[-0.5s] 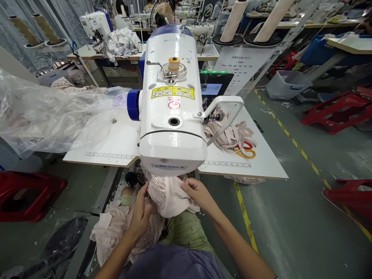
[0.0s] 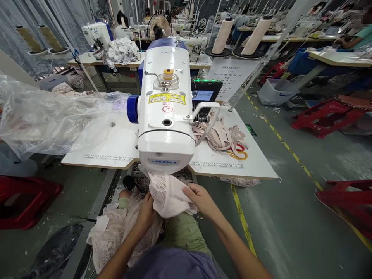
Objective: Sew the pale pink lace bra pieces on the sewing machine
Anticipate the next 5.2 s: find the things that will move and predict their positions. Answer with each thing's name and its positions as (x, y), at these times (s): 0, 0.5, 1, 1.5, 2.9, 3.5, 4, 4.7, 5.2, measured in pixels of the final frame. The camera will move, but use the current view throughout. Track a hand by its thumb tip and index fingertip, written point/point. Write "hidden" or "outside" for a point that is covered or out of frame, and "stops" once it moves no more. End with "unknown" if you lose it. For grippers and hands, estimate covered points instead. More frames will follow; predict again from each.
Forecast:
pale pink lace bra: (170, 195) (180, 198) (176, 200) (190, 190) stops
pale pink lace bra: (133, 225) (133, 225) (119, 234) (129, 271) (167, 178) (160, 180) (164, 190) (175, 221) (165, 183)
left hand: (154, 205)/(157, 189) (165, 213)/(167, 202) (110, 250)/(101, 264) (146, 220)/(146, 222) (156, 175)/(151, 183) (150, 175)/(147, 182) (151, 175)/(147, 178) (181, 225)/(169, 224) (158, 179)/(147, 188)
right hand: (183, 188)/(192, 198) (194, 192)/(196, 183) (172, 203)/(177, 190) outside/(150, 246) (169, 176)/(180, 186) (172, 193)/(164, 183) (182, 201)/(180, 209) (181, 222)/(171, 224) (169, 183)/(176, 191)

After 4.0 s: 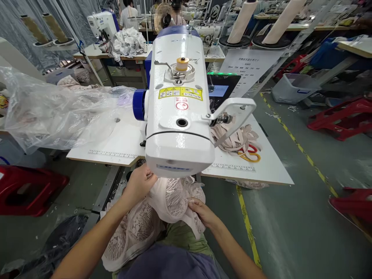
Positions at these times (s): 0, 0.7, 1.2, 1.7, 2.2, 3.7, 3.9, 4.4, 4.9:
pale pink lace bra: (173, 199) (186, 236) (172, 198) (170, 193) (172, 191) (179, 229) (170, 205) (167, 197) (167, 196)
left hand: (156, 174)/(152, 178) (186, 229)/(174, 227) (164, 179)/(151, 189) (158, 172)/(152, 175) (158, 170)/(150, 174) (179, 219)/(167, 219) (164, 184)/(157, 192) (156, 174)/(157, 176) (150, 176)/(149, 170)
right hand: (187, 202)/(185, 210) (187, 228)/(176, 229) (175, 184)/(182, 192) (175, 178)/(178, 179) (177, 179)/(177, 176) (176, 212)/(170, 215) (175, 187)/(181, 196) (172, 177)/(181, 183) (177, 178)/(189, 187)

